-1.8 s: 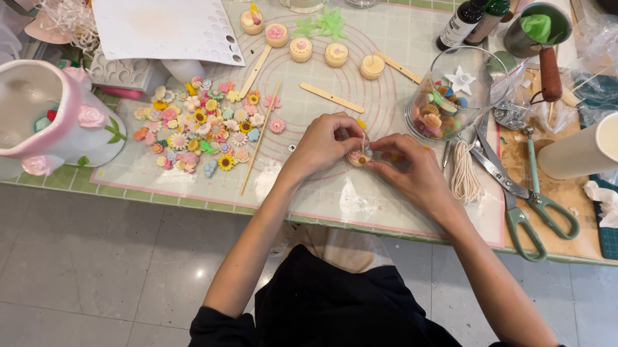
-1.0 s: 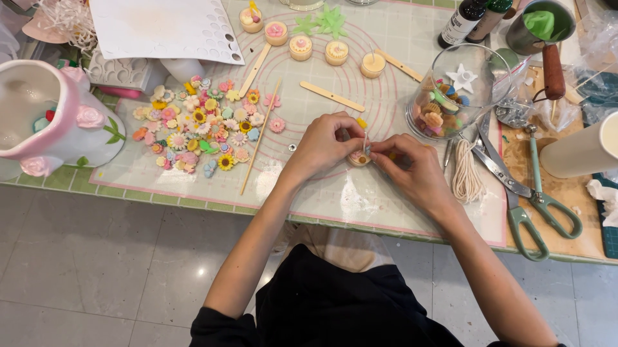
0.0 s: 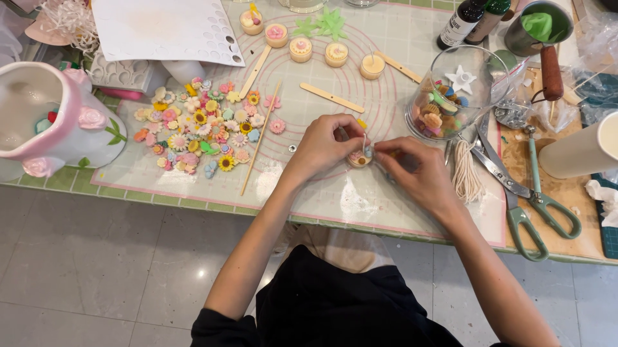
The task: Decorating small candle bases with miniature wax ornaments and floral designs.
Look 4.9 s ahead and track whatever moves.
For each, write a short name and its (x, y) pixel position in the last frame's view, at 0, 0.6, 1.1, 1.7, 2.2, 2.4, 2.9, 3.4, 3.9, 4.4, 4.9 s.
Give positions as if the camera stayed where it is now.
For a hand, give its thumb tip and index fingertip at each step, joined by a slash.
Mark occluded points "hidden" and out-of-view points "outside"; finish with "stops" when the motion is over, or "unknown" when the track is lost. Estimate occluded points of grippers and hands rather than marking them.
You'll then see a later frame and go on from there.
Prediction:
small cream candle with yellow and pink ornaments: (252, 22) (252, 22) (252, 22) (252, 22) (252, 22) (252, 22) (247, 27) (251, 46) (302, 184) stops
left hand: (363, 142)/(361, 138) (331, 132)/(334, 127) (349, 139)/(357, 130) (357, 146)/(360, 137) (316, 128)/(322, 113) (240, 96)/(232, 70) (252, 28)/outside (257, 57)/outside (311, 197)/(298, 144) (298, 171)/(297, 164) (304, 173)/(301, 167)
right hand: (381, 157)/(378, 147) (375, 170)/(373, 140) (364, 153)/(361, 143) (360, 156)/(359, 147) (355, 164)/(358, 141) (352, 174)/(357, 140) (355, 174)/(361, 139) (362, 166)/(371, 131) (360, 168)/(374, 128) (368, 162)/(375, 138) (367, 165)/(370, 142)

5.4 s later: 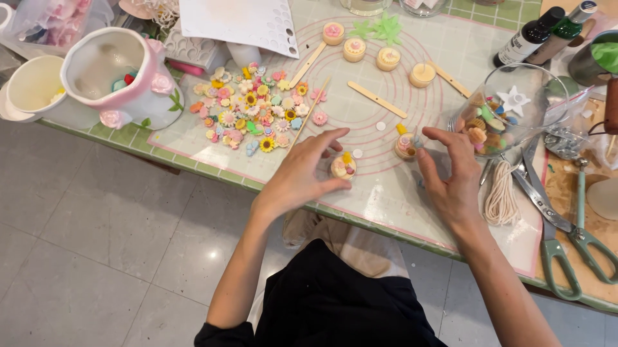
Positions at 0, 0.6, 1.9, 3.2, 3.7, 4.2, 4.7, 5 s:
small cream candle with sunflower, pink and blue decorations: (408, 147) (408, 147) (402, 160) (400, 173) stops
small cream candle with yellow and pink ornaments: (343, 168) (325, 20) (330, 14) stops
left hand: (346, 179)/(344, 131) (333, 35)/outside (397, 160)/(400, 142) (399, 185)/(408, 149) (404, 171)/(402, 165) stops
right hand: (421, 152)/(429, 131) (403, 167)/(427, 128) (422, 158)/(419, 133) (433, 164)/(427, 146) (426, 165)/(425, 157) (421, 164)/(421, 155) stops

